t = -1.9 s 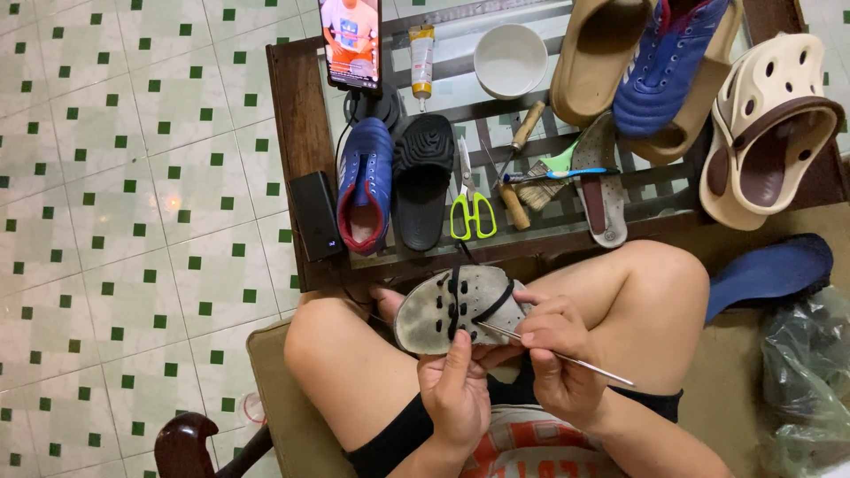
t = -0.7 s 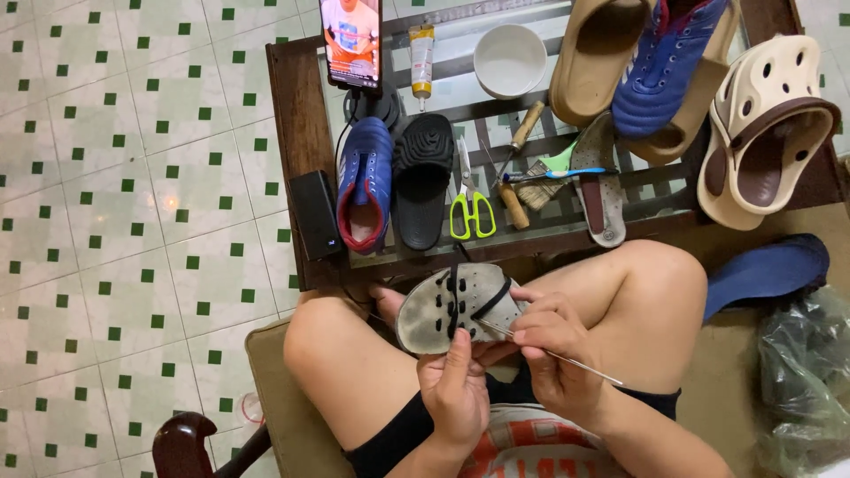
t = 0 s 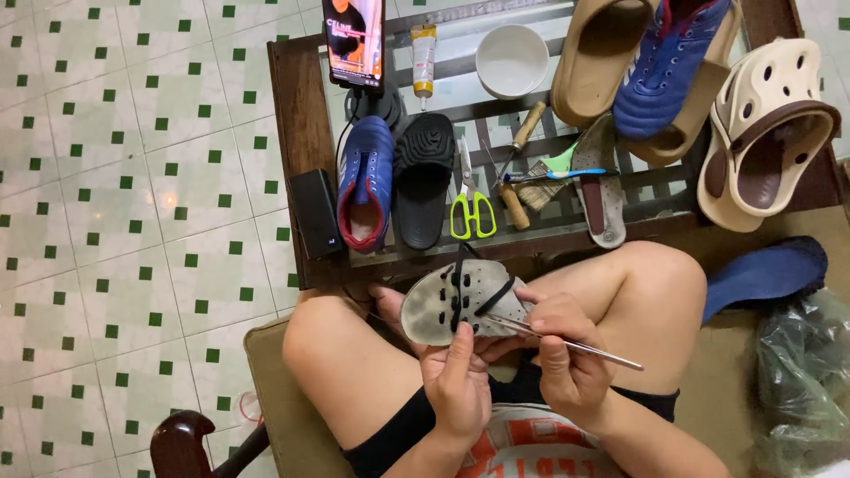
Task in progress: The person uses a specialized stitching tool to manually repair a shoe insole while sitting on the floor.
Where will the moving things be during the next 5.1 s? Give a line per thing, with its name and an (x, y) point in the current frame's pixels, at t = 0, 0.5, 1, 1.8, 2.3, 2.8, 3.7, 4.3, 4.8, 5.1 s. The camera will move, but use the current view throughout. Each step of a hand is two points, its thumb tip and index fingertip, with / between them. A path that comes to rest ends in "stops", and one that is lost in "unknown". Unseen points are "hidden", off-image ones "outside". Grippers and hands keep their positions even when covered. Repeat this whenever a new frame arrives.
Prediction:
right hand: (541, 340)/(535, 327) (533, 344)/(528, 335) (524, 341)/(522, 333) (519, 345)/(517, 337) (544, 341)/(534, 328) (530, 343)/(526, 333) (541, 339)/(534, 330) (524, 344)/(522, 335) (541, 345)/(534, 330) (540, 338)/(533, 329)

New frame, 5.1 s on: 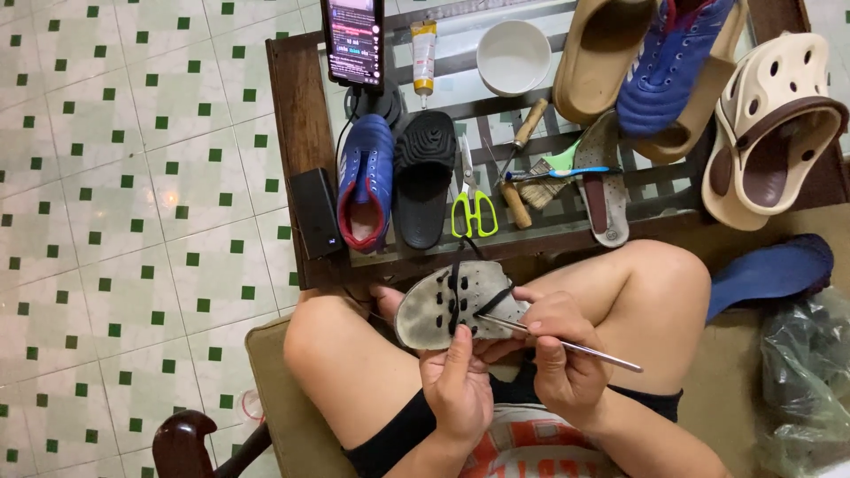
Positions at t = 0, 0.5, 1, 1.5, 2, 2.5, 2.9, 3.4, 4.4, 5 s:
grey insole threaded with black lace: (457, 305) (458, 306) (451, 292) (433, 282) (469, 257) (529, 229) (540, 236) (537, 238) (528, 242) (507, 253)
long metal tweezers: (560, 341) (554, 347) (582, 303) (549, 294) (554, 285) (585, 249) (597, 255) (597, 259) (592, 261) (578, 268)
left hand: (461, 330)/(473, 302) (461, 333)/(483, 314) (430, 321)/(457, 309) (435, 308)/(448, 284) (451, 284)/(471, 270) (381, 237)/(349, 200) (390, 117)/(337, 92) (417, 223)/(391, 193) (402, 240)/(391, 214) (508, 289)/(506, 275)
right hand: (538, 338)/(532, 329) (523, 342)/(521, 334) (568, 297)/(564, 303) (558, 289)/(542, 295) (567, 282)/(546, 281) (590, 247)/(576, 241) (605, 253)/(589, 248) (606, 257)/(593, 250) (605, 259)/(590, 253) (589, 267)/(574, 260)

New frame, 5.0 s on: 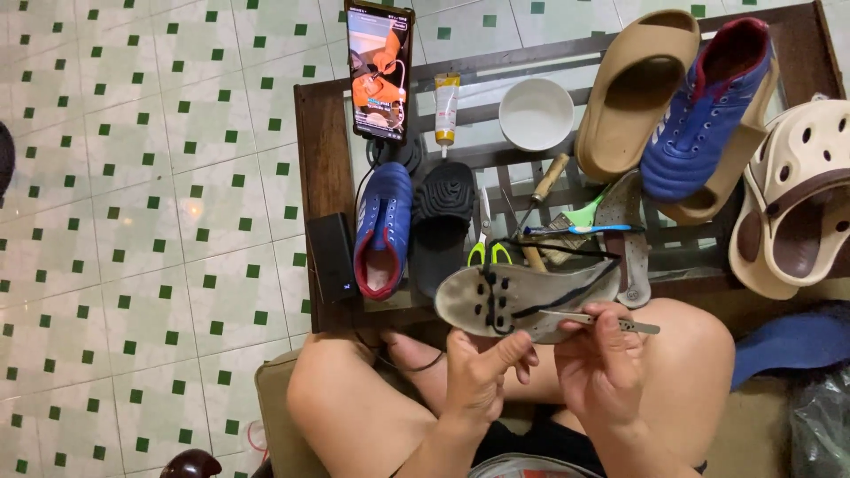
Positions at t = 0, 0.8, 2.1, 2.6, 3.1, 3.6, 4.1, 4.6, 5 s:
grey insole threaded with black lace: (526, 299) (483, 314) (480, 332) (479, 326) (480, 327) (481, 329) stops
long metal tweezers: (599, 320) (610, 364) (571, 380) (595, 377) (584, 372) (579, 374) (575, 381) (581, 377) (580, 384)
left hand: (526, 339)/(523, 322) (478, 355)/(427, 311) (474, 373)/(473, 330) (468, 363)/(472, 325) (467, 363)/(475, 326) (472, 367)/(472, 323) (475, 370)/(474, 329) stops
right hand: (611, 320)/(595, 312) (597, 363)/(590, 344) (540, 375)/(532, 367) (568, 374)/(555, 360) (560, 372)/(544, 358) (554, 371)/(542, 363) (542, 378)/(532, 368) (561, 375)/(543, 365) (553, 380)/(539, 370)

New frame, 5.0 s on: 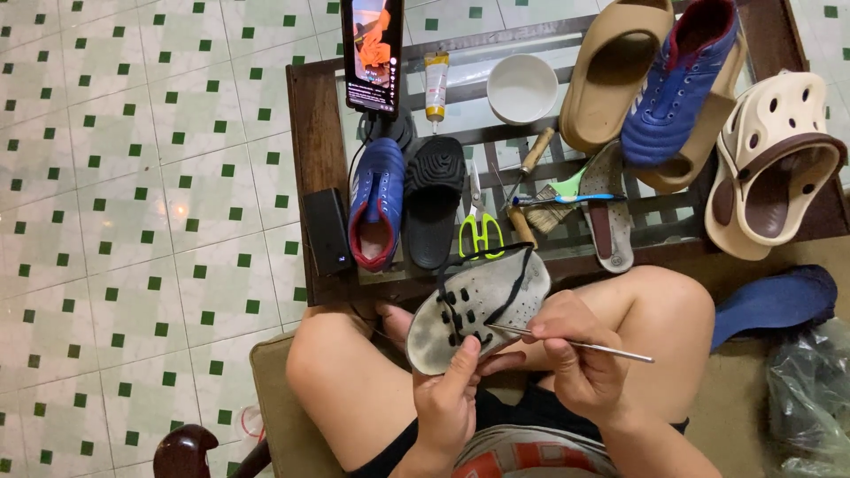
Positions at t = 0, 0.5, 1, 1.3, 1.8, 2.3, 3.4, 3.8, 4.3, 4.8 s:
right hand: (546, 341)/(532, 333) (565, 338)/(546, 326) (551, 338)/(538, 332) (547, 339)/(535, 333) (562, 338)/(549, 332) stops

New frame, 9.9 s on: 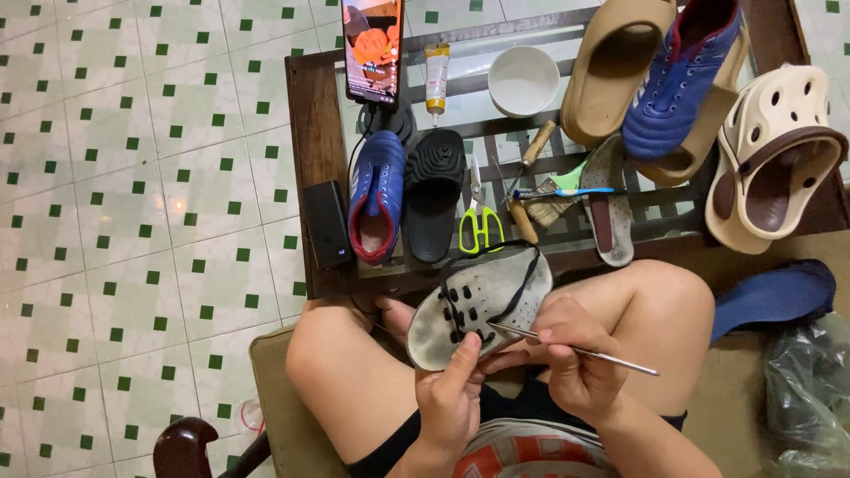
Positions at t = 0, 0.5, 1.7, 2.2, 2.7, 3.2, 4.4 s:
long metal tweezers: (574, 348) (544, 406) (609, 413) (584, 344) (572, 334) (568, 342) (576, 340)
left hand: (472, 343)/(460, 305) (460, 338)/(441, 295) (456, 341)/(441, 301) (462, 344)/(450, 304) (465, 344)/(458, 306) (466, 344)/(454, 304) (469, 344)/(467, 306)
right hand: (549, 348)/(541, 338) (567, 433)/(557, 417) (594, 404)/(587, 421) (561, 345)/(555, 332) (557, 334)/(551, 326) (552, 346)/(544, 336) (562, 343)/(550, 333)

